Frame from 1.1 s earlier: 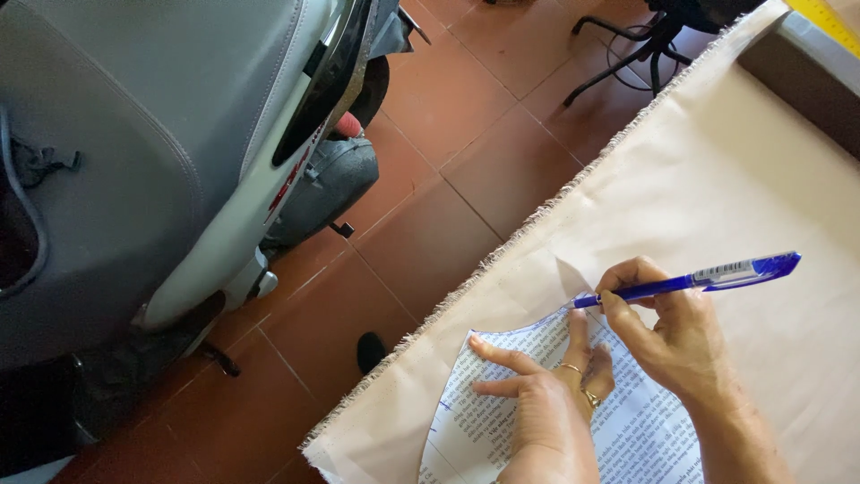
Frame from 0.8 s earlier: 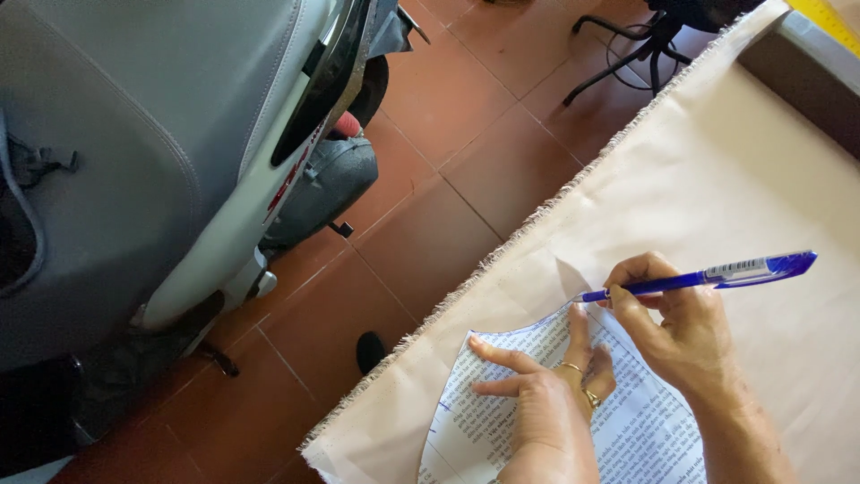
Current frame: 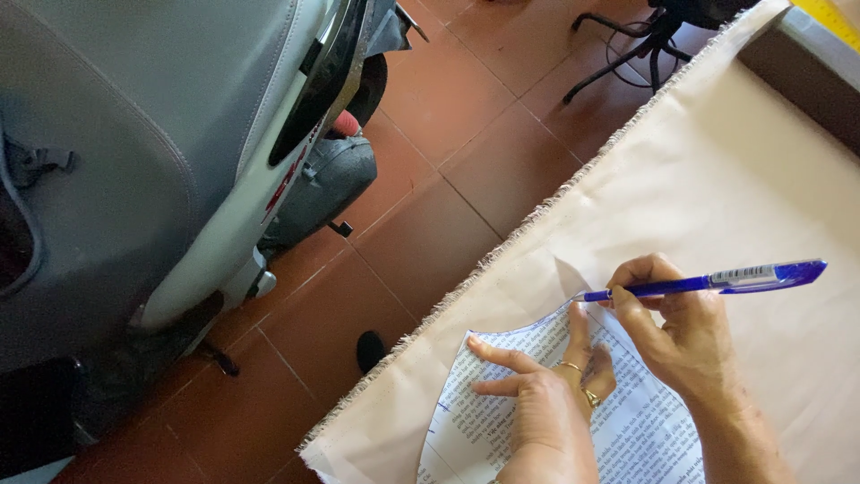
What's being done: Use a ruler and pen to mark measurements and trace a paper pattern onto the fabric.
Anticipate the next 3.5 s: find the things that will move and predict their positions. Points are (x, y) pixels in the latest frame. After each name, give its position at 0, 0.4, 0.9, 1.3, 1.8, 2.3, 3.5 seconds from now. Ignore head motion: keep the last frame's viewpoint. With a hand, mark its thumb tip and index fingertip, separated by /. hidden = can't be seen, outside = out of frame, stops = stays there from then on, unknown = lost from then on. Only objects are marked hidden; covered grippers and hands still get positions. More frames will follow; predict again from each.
blue ballpoint pen: (700, 282) (700, 283) (701, 286) (706, 282) (718, 280) (737, 296) (616, 365)
left hand: (560, 412)/(603, 342) (553, 415)/(602, 342) (560, 421)/(604, 342) (559, 408)/(605, 343) (566, 412)/(604, 342) (556, 405)/(603, 343) (550, 410)/(578, 359)
right hand: (622, 294)/(613, 296) (624, 294)/(614, 297) (624, 296)/(614, 295) (626, 291)/(617, 294) (634, 280)/(628, 287) (665, 280)/(660, 280) (586, 342)/(588, 318)

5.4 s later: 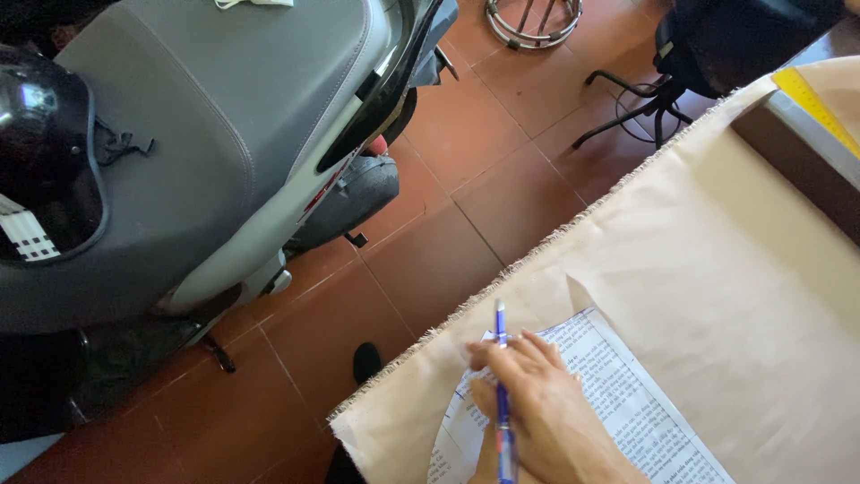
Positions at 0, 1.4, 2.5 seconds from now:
blue ballpoint pen: (503, 399) (599, 427) outside
left hand: (513, 483)/(546, 446) (550, 420)/(573, 372) (484, 403)/(522, 418)
right hand: (486, 389)/(480, 381) (573, 398)/(579, 373) outside/(692, 447)

